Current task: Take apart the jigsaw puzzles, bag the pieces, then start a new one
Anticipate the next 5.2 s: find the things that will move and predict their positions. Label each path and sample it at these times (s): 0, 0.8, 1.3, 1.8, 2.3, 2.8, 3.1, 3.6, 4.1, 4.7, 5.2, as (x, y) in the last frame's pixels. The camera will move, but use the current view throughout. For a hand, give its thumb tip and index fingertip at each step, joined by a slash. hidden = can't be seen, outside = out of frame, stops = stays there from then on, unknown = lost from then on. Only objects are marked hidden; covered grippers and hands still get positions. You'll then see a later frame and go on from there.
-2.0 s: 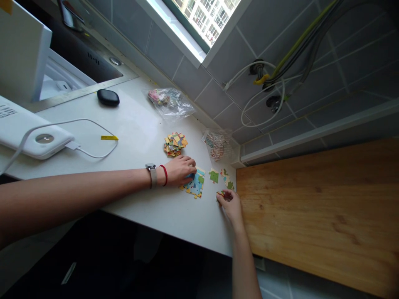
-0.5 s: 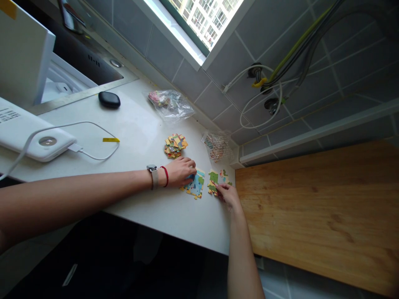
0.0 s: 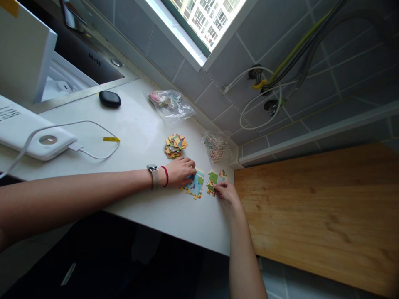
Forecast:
tree puzzle section: (211, 187) (212, 185) (212, 185) (209, 197) stops
green foliage puzzle piece: (229, 186) (229, 186) (229, 186) (229, 186) (225, 187) (222, 209) stops
left hand: (192, 180)/(193, 176) (192, 180)/(193, 176) (195, 177)/(194, 177) (195, 179)/(196, 175) (196, 180)/(197, 175) (197, 180)/(198, 176) (198, 180)/(199, 176) (198, 180)/(200, 177) (197, 179)/(200, 175) (206, 172)/(201, 171) (217, 176)/(227, 177)
right hand: (211, 183)/(217, 188) (223, 183)/(220, 190) (211, 195)/(211, 189) (219, 203)/(217, 199) (225, 189)/(227, 185) (221, 214)/(225, 207) (222, 215)/(224, 209) stops

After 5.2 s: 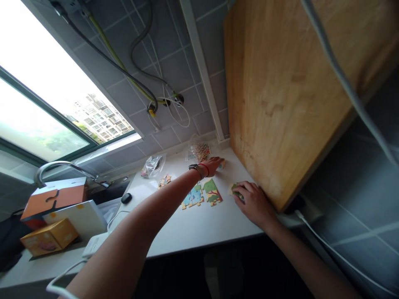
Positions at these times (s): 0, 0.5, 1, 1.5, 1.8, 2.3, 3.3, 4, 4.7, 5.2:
beige, green and teal puzzle piece: (221, 165) (218, 168) (207, 167) (191, 180) (190, 179) (201, 175) (199, 178) (190, 183) (187, 184) (180, 179)
left hand: (215, 170)/(225, 160) (214, 173)/(219, 163) (205, 168)/(203, 171) (187, 181)/(190, 184) (187, 181)/(190, 184) (170, 173)/(178, 174) (148, 176)/(166, 174) (188, 190)/(183, 172) (188, 189)/(188, 177) (180, 182)/(179, 175)
right hand: (236, 194)/(232, 192) (236, 194)/(232, 192) (235, 195)/(232, 192) (203, 180)/(202, 178) (187, 175)/(191, 172) (198, 169)/(201, 168) (196, 172)/(199, 172) (191, 178)/(193, 176) (189, 183)/(192, 175) (193, 207)/(186, 193)

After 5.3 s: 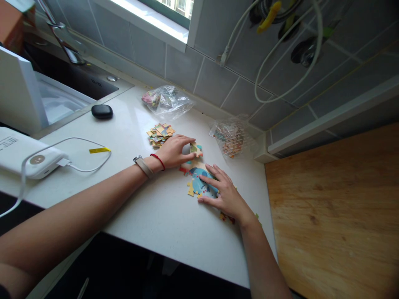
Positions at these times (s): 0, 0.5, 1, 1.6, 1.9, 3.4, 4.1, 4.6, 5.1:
blue elephant puzzle section: (202, 181) (219, 175) (222, 181) stops
beige, green and teal puzzle piece: (196, 151) (194, 157) (192, 160) hidden hidden (195, 155) stops
orange striped puzzle piece: hidden hidden hidden hidden hidden hidden (183, 153) (202, 155) (210, 166)
yellow puzzle piece with green patch: hidden hidden hidden hidden hidden hidden (180, 166) (209, 167) (223, 169)
left hand: (196, 154)/(196, 143) (194, 162)/(201, 151) (198, 163)/(203, 161) (200, 163)/(203, 162) (199, 161)/(203, 157) (183, 158)/(187, 138) (188, 162)/(196, 148) (216, 156)/(212, 147) (220, 165)/(220, 158)
right hand: (199, 199)/(198, 176) (218, 192)/(218, 173) (219, 183)/(219, 173) (220, 178)/(218, 170) (219, 178)/(218, 169) (219, 177)/(218, 168) (218, 177)/(218, 168) stops

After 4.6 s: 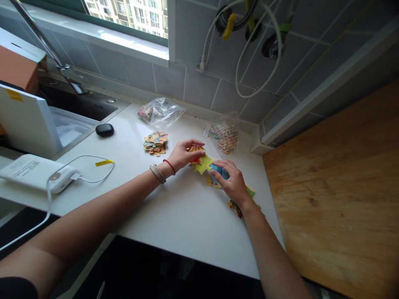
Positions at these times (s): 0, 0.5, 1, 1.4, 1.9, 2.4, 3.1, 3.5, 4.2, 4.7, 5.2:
orange striped puzzle piece: (195, 154) (203, 163) (208, 166) (216, 162) (207, 156) stops
yellow puzzle piece with green patch: (203, 164) (215, 164) (219, 166) (228, 161) (225, 160) (218, 164) (215, 165) stops
yellow puzzle piece with red corner: hidden hidden hidden hidden hidden hidden (222, 158) (226, 159) (224, 170) (219, 182) (211, 187)
left hand: (207, 153)/(204, 146) (211, 161)/(212, 155) (212, 165)/(212, 160) (214, 169)/(214, 157) (210, 157)/(203, 160) (211, 156)/(204, 159) (212, 166)/(204, 160) (212, 165)/(202, 159) (212, 161)/(204, 159) stops
right hand: (211, 171)/(211, 166) (212, 169)/(212, 167) (211, 171)/(213, 164) (222, 163)/(221, 164) (226, 161)/(225, 161) (224, 165)/(226, 160) (228, 162)/(233, 162) (233, 160)/(235, 159) (227, 160)/(229, 157) (225, 161)/(219, 162) (224, 161)/(219, 161)

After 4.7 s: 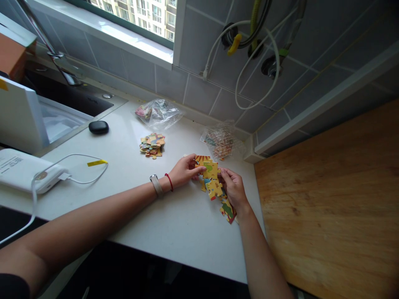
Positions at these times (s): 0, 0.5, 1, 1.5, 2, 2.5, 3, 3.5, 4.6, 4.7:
blue elephant puzzle section: (209, 181) (209, 181) (209, 181) (209, 181) (209, 181) (209, 181) (209, 181) (209, 181) (209, 173) (205, 169)
beige, green and teal puzzle piece: (187, 158) (187, 158) (187, 158) (187, 158) (187, 158) (187, 158) hidden hidden (178, 156) (175, 154)
orange striped puzzle piece: (203, 159) (203, 160) (212, 164) (209, 166) (208, 167) (209, 169) (213, 164) (210, 173) (227, 169) (224, 170)
yellow puzzle piece with green patch: (211, 170) (210, 170) (219, 173) (221, 173) (222, 172) (207, 181) (207, 177) (202, 183) (202, 179) (199, 175)
yellow puzzle piece with red corner: (214, 189) (206, 194) (206, 194) (206, 194) (206, 194) (206, 194) (206, 194) (206, 194) hidden hidden
left hand: (209, 169)/(202, 165) (209, 170)/(202, 167) (206, 161)/(206, 168) (206, 163)/(201, 172) (206, 164)/(201, 173) (206, 164)/(202, 172) (207, 167)/(208, 164) (206, 165)/(207, 162) (200, 185)/(206, 174) (200, 182)/(203, 171)
right hand: (221, 168)/(214, 169) (220, 169)/(214, 168) (217, 172)/(218, 167) (221, 170)/(223, 168) (222, 170)/(224, 167) (210, 179)/(210, 180) (212, 177)/(212, 172) (215, 173)/(214, 166) (232, 166)/(234, 164) (229, 167)/(233, 163)

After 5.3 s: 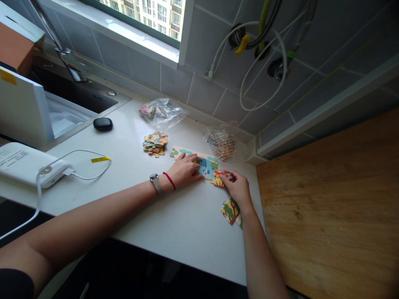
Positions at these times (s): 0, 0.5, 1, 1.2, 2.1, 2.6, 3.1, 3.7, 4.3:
orange striped puzzle piece: (219, 179) (217, 185) (216, 190) (215, 195) stops
yellow puzzle piece with green patch: hidden hidden hidden hidden hidden (189, 164) (195, 169) (193, 167) (190, 165)
left hand: (204, 178)/(193, 176) (204, 177)/(196, 173) (204, 177)/(198, 172) (204, 177)/(198, 171) (210, 183)/(210, 178) (207, 187)/(208, 186) (191, 182)/(198, 176) (182, 181)/(191, 175) (156, 148)/(160, 136)
right hand: (219, 174)/(222, 171) (215, 181)/(218, 178) (214, 185)/(218, 184) (214, 188)/(218, 188) (245, 171)/(240, 177) (214, 204)/(212, 211) (205, 207)/(205, 215) (207, 225)/(205, 237) (210, 222)/(207, 234)

